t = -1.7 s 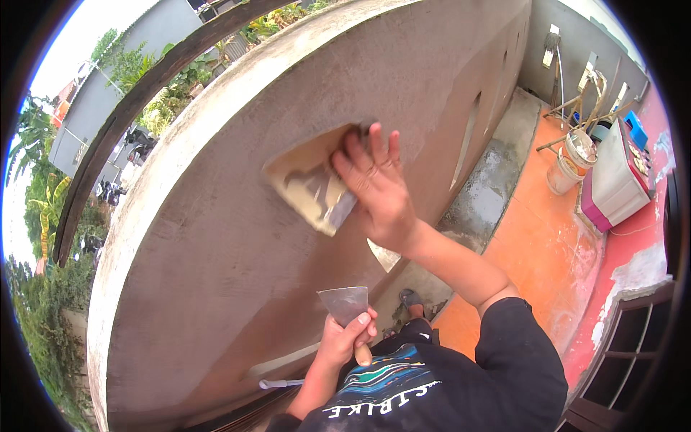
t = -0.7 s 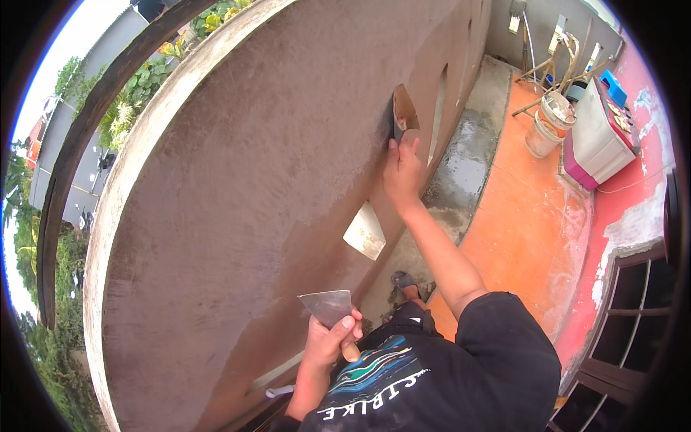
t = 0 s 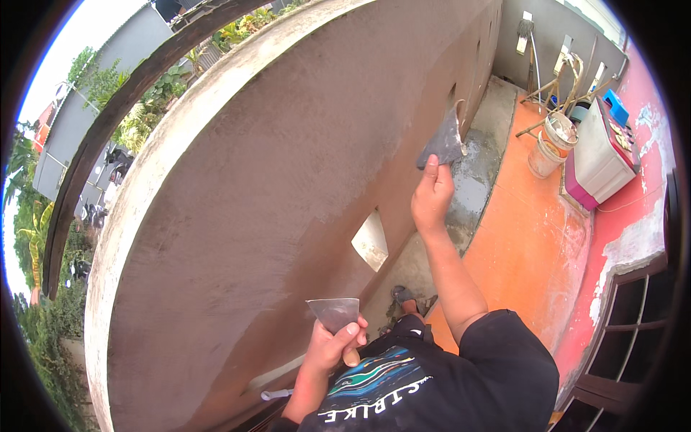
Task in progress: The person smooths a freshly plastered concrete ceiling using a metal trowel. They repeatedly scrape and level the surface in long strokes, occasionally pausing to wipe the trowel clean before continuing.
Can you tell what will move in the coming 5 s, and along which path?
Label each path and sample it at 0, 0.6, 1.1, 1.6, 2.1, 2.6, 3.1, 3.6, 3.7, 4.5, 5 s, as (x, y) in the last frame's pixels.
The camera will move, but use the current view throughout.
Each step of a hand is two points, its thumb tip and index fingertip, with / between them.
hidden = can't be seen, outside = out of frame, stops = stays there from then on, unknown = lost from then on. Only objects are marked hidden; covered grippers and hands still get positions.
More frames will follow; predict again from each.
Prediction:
metal putty knife with wooden handle: (337, 319) (334, 320) (353, 338) (394, 283) (424, 251) (437, 250) (441, 240) (421, 250) (416, 250) (404, 229) (419, 204)
folded piece of cement bag paper: (445, 140) (295, 23) hidden hidden hidden hidden hidden hidden hidden hidden hidden
left hand: (354, 324)/(362, 323) (353, 324)/(362, 322) (400, 343)/(382, 325) (441, 267)/(415, 258) (459, 223)/(443, 225) (470, 224)/(448, 218) (475, 215)/(449, 211) (456, 227)/(436, 223) (453, 230)/(435, 225) (435, 220)/(430, 218) (420, 192)/(439, 200)
right hand: (420, 176)/(414, 184) (343, 15)/outside (392, 244)/(377, 246) (413, 185)/(402, 188) (420, 154)/(410, 157) (417, 158)/(408, 164) (424, 159)/(410, 168) (414, 167)/(402, 177) (414, 167)/(402, 176) (418, 171)/(402, 190) (465, 204)/(438, 172)

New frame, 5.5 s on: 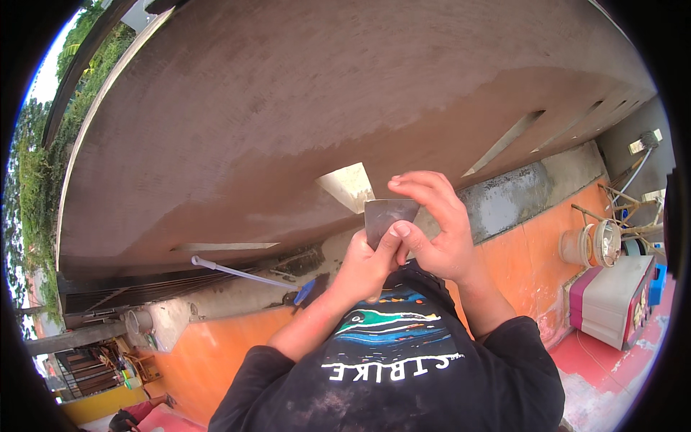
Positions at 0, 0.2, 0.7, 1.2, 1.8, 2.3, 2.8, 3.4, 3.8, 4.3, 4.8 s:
metal putty knife with wooden handle: (388, 226) (389, 234) (372, 242) (346, 234) (319, 198) (322, 186) (320, 182) (329, 176) (317, 162) (332, 178) (324, 164)
left hand: (397, 223)/(406, 242) (402, 236)/(402, 255) (386, 239)/(390, 261) (358, 237)/(370, 255) (297, 175)/(343, 197) (305, 163)/(346, 186) (297, 155)/(344, 182) (308, 158)/(355, 181) (287, 143)/(344, 164) (309, 160)/(357, 182) (295, 146)/(353, 171)
right hand: (398, 226)/(395, 194) (383, 222)/(379, 211) (368, 227)/(358, 220) (342, 224)/(338, 214) (325, 260)/(315, 264) (330, 246)/(319, 254) (325, 244)/(319, 253) (345, 240)/(338, 254) (334, 229)/(329, 243) (346, 242)/(343, 258) (338, 236)/(333, 252)

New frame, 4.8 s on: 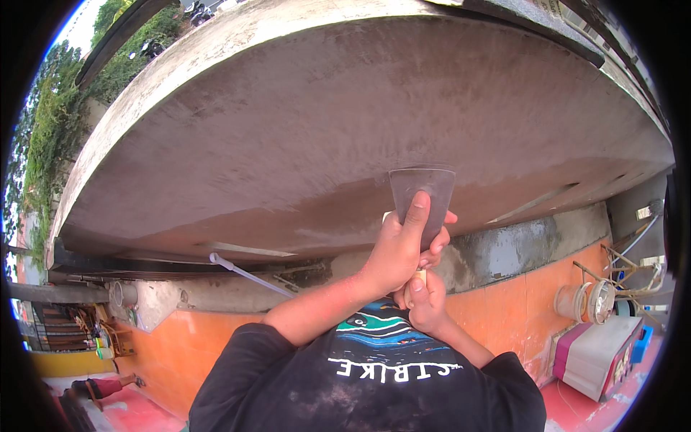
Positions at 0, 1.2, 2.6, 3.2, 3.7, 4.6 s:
metal putty knife with wooden handle: (421, 210) (419, 227) (411, 221) (417, 222) (410, 220) (408, 221)
left hand: (418, 193)/(447, 223) (408, 207)/(433, 220) (397, 205)/(418, 215) (402, 201)/(427, 214) (395, 203)/(418, 215) (392, 203)/(415, 215)

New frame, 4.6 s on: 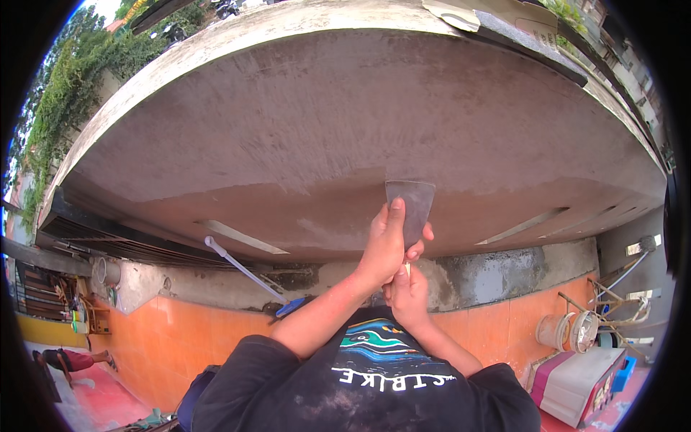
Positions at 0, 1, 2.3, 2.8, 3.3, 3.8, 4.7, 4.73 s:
metal putty knife with wooden handle: (409, 216) (413, 191) (410, 207) (411, 210) (412, 206) (430, 158) (408, 222) (406, 224)
left hand: (398, 194)/(416, 211) (401, 163)/(424, 186) (400, 181)/(420, 207) (399, 189)/(419, 211) (401, 179)/(423, 204) (408, 146)/(435, 175) (400, 197)/(424, 224) (398, 201)/(421, 227)
right hand: (401, 265)/(388, 278) (403, 247)/(388, 254) (399, 259)/(384, 270) (402, 268)/(387, 281) (405, 260)/(390, 273) (416, 238)/(397, 250) (404, 274)/(388, 288) (401, 277)/(386, 291)

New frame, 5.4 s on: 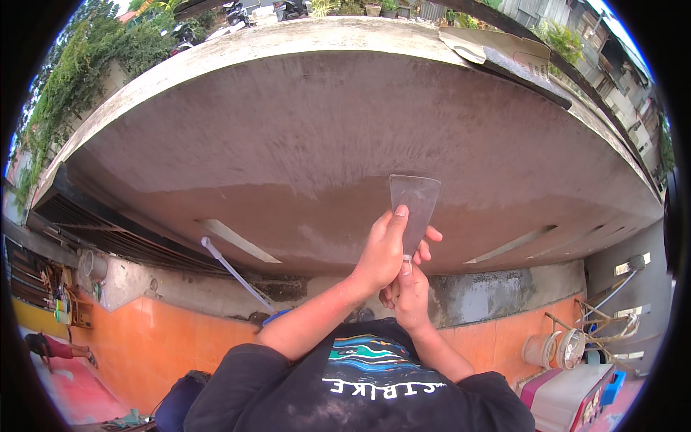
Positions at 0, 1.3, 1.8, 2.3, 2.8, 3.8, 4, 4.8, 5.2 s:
metal putty knife with wooden handle: (412, 214) (421, 187) (402, 221) (408, 220) (430, 170) (408, 219) (408, 213) (430, 182) (411, 214)
left hand: (401, 195)/(429, 217) (408, 171)/(426, 202) (392, 205)/(409, 231) (403, 202)/(418, 232) (414, 162)/(431, 200) (404, 206)/(416, 229) (408, 194)/(419, 222) (423, 170)/(436, 198) (408, 198)/(419, 224)
right hand: (410, 261)/(390, 276) (407, 242)/(387, 249) (393, 269)/(381, 282) (400, 272)/(386, 282) (411, 243)/(394, 249) (399, 272)/(384, 285) (396, 260)/(380, 272) (418, 242)/(396, 254) (400, 262)/(385, 276)

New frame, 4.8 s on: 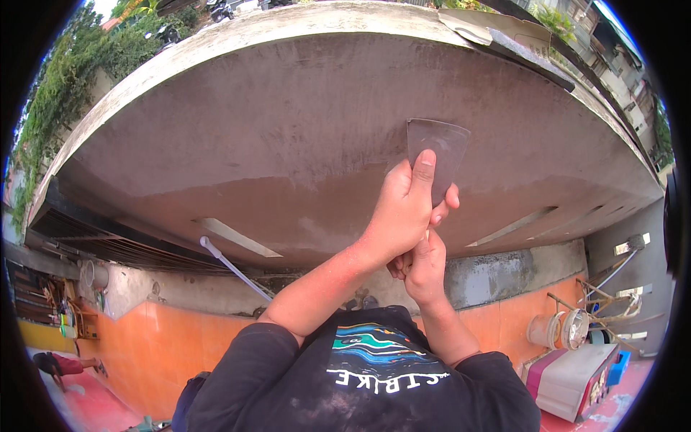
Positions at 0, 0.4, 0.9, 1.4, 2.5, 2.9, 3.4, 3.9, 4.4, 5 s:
metal putty knife with wooden handle: (434, 167) (415, 201) (413, 201) (412, 201) (407, 208) (406, 168) (412, 268) (411, 238) (405, 217) (400, 208)
left hand: (429, 155)/(442, 184) (412, 185)/(424, 210) (409, 182)/(422, 211) (408, 181)/(422, 209) (403, 192)/(416, 214) (402, 152)/(417, 180) (329, 325)/(320, 321) (392, 359)/(406, 322) (389, 222)/(404, 219) (394, 210)/(411, 231)
right hand: (424, 229)/(402, 243) (406, 251)/(391, 265) (406, 252)/(392, 267) (403, 252)/(390, 266) (396, 261)/(383, 276) (397, 223)/(384, 238) (413, 296)/(408, 306) (423, 277)/(414, 275) (408, 257)/(392, 256) (394, 246)/(378, 246)

